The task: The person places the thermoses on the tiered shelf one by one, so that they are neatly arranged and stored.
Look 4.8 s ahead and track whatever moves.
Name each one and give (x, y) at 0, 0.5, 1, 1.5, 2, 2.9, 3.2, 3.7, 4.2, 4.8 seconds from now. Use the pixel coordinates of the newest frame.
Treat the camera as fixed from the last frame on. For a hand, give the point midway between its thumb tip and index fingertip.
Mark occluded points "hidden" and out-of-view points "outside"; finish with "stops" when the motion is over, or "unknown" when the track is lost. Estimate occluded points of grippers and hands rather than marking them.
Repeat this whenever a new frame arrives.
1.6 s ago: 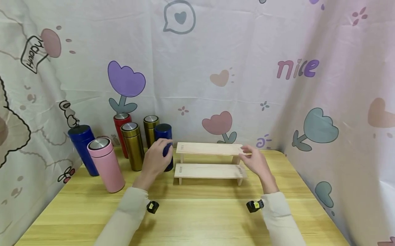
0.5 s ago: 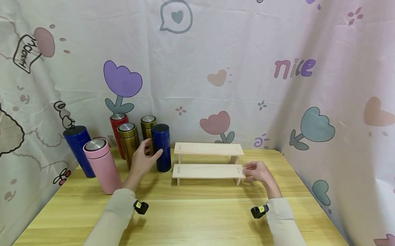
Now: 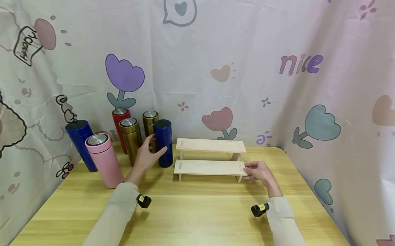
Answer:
blue thermos: (164, 143) (164, 143) (164, 144) (164, 144) (164, 144) (164, 144) (164, 143) (164, 141) (163, 138) (164, 134)
left hand: (155, 141) (156, 142) (155, 142) (155, 142) (155, 142) (157, 142) (157, 141) (158, 139) (157, 136) (157, 131)

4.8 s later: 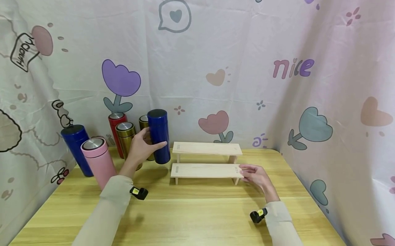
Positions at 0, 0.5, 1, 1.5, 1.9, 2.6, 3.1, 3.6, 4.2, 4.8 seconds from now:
blue thermos: (160, 137) (162, 133) (163, 128) (173, 124) (183, 125) (198, 126) (208, 126) (216, 125) (224, 124) (228, 125)
left hand: (154, 135) (156, 131) (158, 126) (169, 122) (179, 122) (195, 123) (205, 123) (212, 122) (221, 121) (225, 123)

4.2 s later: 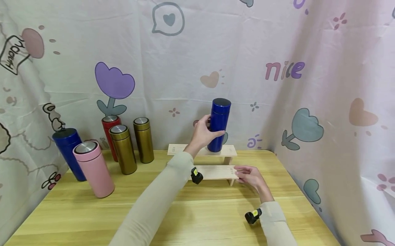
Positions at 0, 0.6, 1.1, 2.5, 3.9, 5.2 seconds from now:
blue thermos: (218, 126) (223, 127) (226, 128) stops
left hand: (215, 122) (220, 124) (224, 125) (224, 126) (211, 126) (169, 145)

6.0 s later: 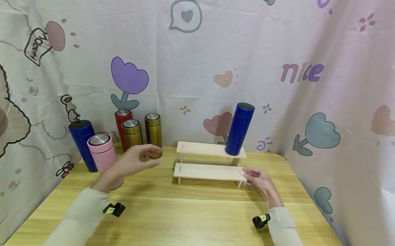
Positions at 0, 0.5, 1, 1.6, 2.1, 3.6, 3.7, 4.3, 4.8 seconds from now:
left hand: (155, 158) (142, 163) (126, 169) (109, 173) (96, 173) (99, 169) stops

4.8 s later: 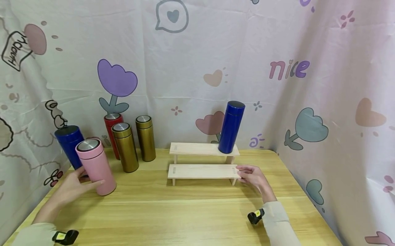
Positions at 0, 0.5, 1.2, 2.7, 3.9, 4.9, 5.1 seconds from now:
pink thermos: (97, 167) (97, 167) (97, 167) (97, 167) (99, 167) (103, 164) (105, 163)
left hand: (91, 175) (91, 175) (91, 175) (91, 175) (94, 176) (96, 171) (98, 170)

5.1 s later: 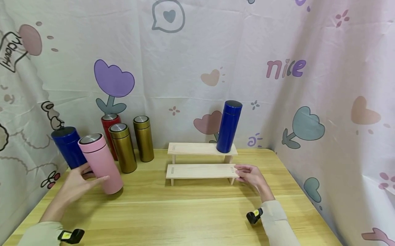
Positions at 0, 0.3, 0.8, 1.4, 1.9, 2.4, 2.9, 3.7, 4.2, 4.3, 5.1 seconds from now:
pink thermos: (102, 164) (105, 162) (109, 161) (117, 157) (123, 155) (131, 150) (136, 148) (146, 142) (150, 141) (151, 140) (159, 139)
left hand: (96, 171) (99, 169) (103, 166) (111, 163) (118, 160) (126, 156) (131, 153) (142, 149) (145, 147) (147, 146) (154, 145)

